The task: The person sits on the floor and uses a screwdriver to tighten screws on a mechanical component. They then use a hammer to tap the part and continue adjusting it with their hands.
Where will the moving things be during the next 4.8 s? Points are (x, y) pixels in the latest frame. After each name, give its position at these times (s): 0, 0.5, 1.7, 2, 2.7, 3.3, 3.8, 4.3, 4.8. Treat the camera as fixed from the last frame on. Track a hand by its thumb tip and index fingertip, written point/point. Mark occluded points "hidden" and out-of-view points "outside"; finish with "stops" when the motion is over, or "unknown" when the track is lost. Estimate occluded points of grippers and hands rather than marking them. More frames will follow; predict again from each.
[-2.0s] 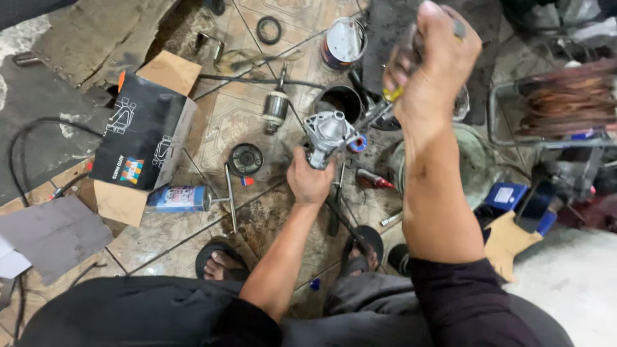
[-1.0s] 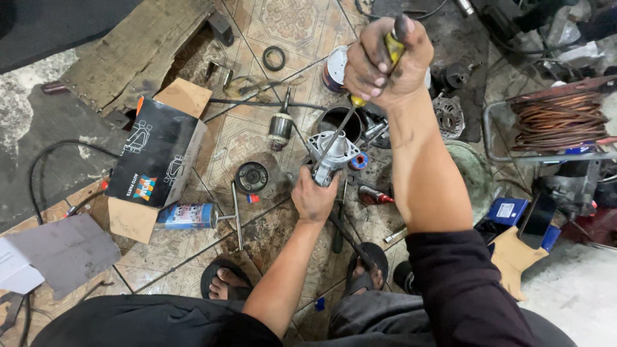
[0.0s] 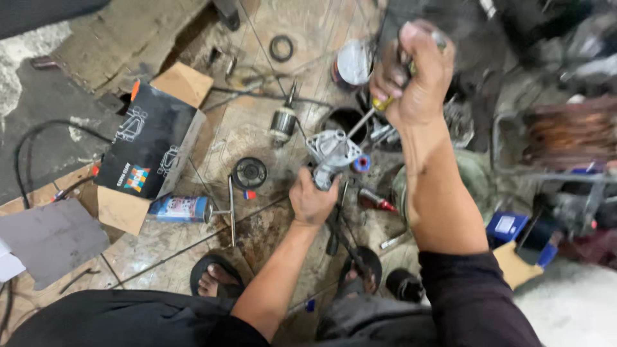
yellow-handled screwdriver: (378, 106) (388, 207) hidden hidden (277, 286) stops
starter motor housing with solenoid: (332, 156) (312, 143) (345, 124) (345, 130) (338, 122) (337, 126) (342, 121) (309, 163) (305, 157)
left hand: (339, 176)/(315, 174) (317, 152)/(290, 151) (320, 112)/(338, 127) (328, 117)/(335, 137) (313, 105)/(328, 134) (317, 147)/(306, 118) (334, 132)/(321, 111) (298, 172)/(293, 147) (292, 158)/(293, 131)
right hand: (411, 30)/(411, 56) (405, 144)/(391, 159) (358, 135)/(365, 101) (357, 140)/(371, 100) (349, 127)/(364, 104) (342, 109)/(374, 104) (365, 143)/(381, 116) (369, 126)/(363, 123) (335, 147)/(311, 151)

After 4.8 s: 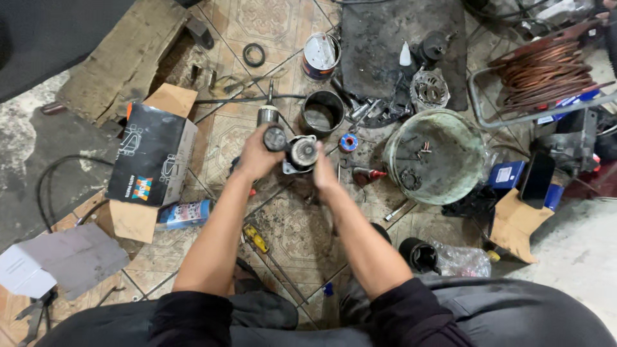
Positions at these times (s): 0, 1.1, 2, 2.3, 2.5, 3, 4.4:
starter motor housing with solenoid: (293, 149) (257, 103) stops
black cylindrical motor yoke: (418, 255) (418, 255) (418, 255) (418, 255) (412, 252) (375, 194) (308, 139)
open steel cylinder: (322, 112) (322, 114) (299, 144) (299, 144) (299, 144) (299, 144) hidden
left hand: (282, 154)/(278, 129) (233, 119)/(213, 86) (262, 146)/(244, 138) (287, 150)/(274, 140) (275, 147)/(263, 136) (272, 139)/(268, 140) (306, 154)/(292, 120)
right hand: (320, 136)/(301, 147) (325, 115)/(316, 119) (409, 183)/(419, 184) (421, 267)/(432, 233) (405, 268)/(418, 241) (376, 215)/(386, 179) (315, 169)/(319, 165)

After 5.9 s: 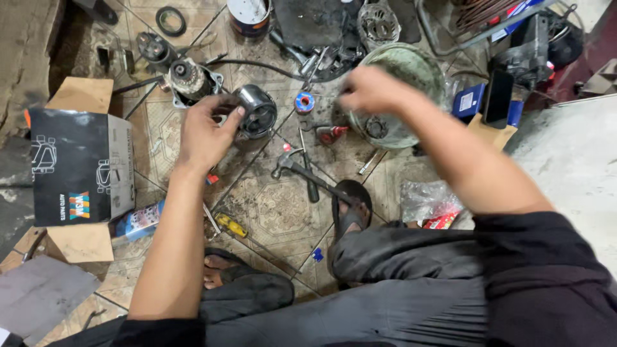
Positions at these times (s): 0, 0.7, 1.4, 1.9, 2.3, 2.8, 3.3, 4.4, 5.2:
small screws: hidden hidden hidden hidden hidden hidden (388, 94) hidden (259, 151)
left hand: (241, 112)/(237, 104) (235, 112)/(230, 105) (180, 121)/(178, 117) (200, 134)/(198, 129) (204, 135)/(202, 129) (208, 134)/(204, 127) (213, 133)/(208, 127) (215, 135)/(210, 132) (227, 129)/(223, 129)
right hand: (345, 101)/(353, 101) (373, 88)/(389, 90) (368, 98)/(376, 95) (366, 102)/(372, 93) (371, 104)/(382, 101) (372, 109)/(385, 106) (380, 98)/(388, 98) (260, 157)/(266, 153) (428, 110)/(440, 122)

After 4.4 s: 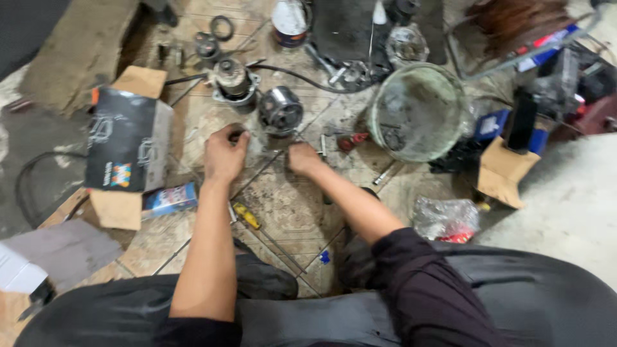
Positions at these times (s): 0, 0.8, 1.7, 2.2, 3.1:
pale green plastic bucket: (418, 113) (418, 113) (403, 115) (358, 83) (338, 91)
small red bottle: (351, 142) (351, 142) (329, 107) (285, 83) (228, 51)
left hand: (247, 132)/(243, 130) (259, 127)/(255, 127) (338, 118)/(327, 117) unknown
right hand: (284, 159)/(289, 156) (451, 132)/(463, 145) (412, 163)/(412, 154) (375, 139)/(381, 127) (356, 139)/(393, 114)

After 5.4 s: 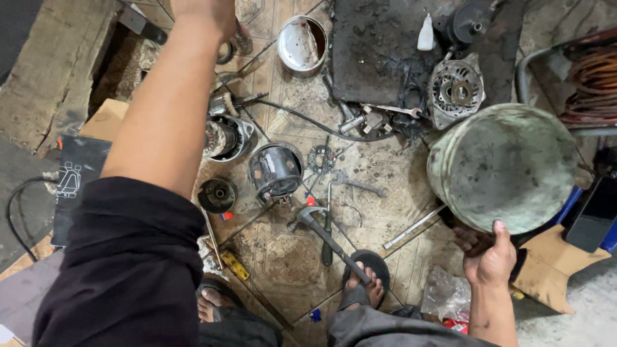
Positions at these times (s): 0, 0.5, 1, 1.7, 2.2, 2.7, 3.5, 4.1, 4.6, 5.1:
round brush holder plate: (321, 159) (321, 159) (321, 159) (344, 129) (352, 132) (347, 149) (326, 143) (258, 146) (242, 158) (251, 141)
right hand: (501, 224)/(479, 216) (510, 234)/(477, 217) (330, 170)/(340, 148) (346, 141)/(348, 126) (357, 143)/(351, 129) (357, 156)/(349, 144) (355, 150)/(349, 135) (371, 148)/(364, 141) (359, 136)/(355, 128) (345, 127)/(340, 123)

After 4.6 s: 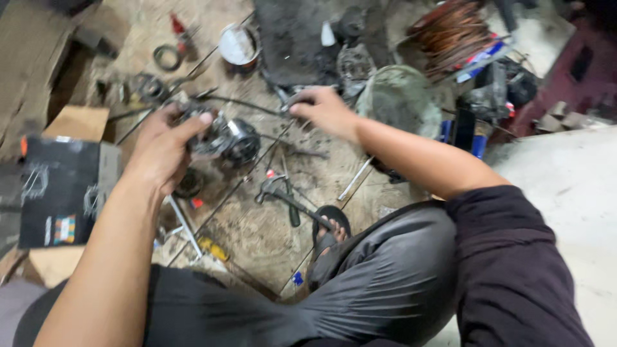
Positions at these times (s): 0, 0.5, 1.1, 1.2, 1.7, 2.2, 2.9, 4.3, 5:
round brush holder plate: (204, 133) (208, 122) (217, 125) (216, 126) (213, 128) (212, 128) (213, 123) (215, 122) (217, 130)
metal pliers: hidden hidden hidden hidden hidden hidden outside hidden (260, 114)
left hand: (208, 117)/(205, 113) (215, 112)/(211, 105) (220, 112)/(222, 105) (218, 111)/(220, 105) (214, 115)/(216, 108) (219, 117)/(214, 107) (215, 110)/(215, 105) (197, 108)/(205, 101) (219, 130)/(216, 113)
right hand: (294, 111)/(289, 108) (282, 105)/(277, 105) (268, 87)/(258, 80) (264, 89)/(256, 84) (277, 81)/(271, 77) (285, 82)/(279, 79) outside outside (257, 128)/(250, 112)

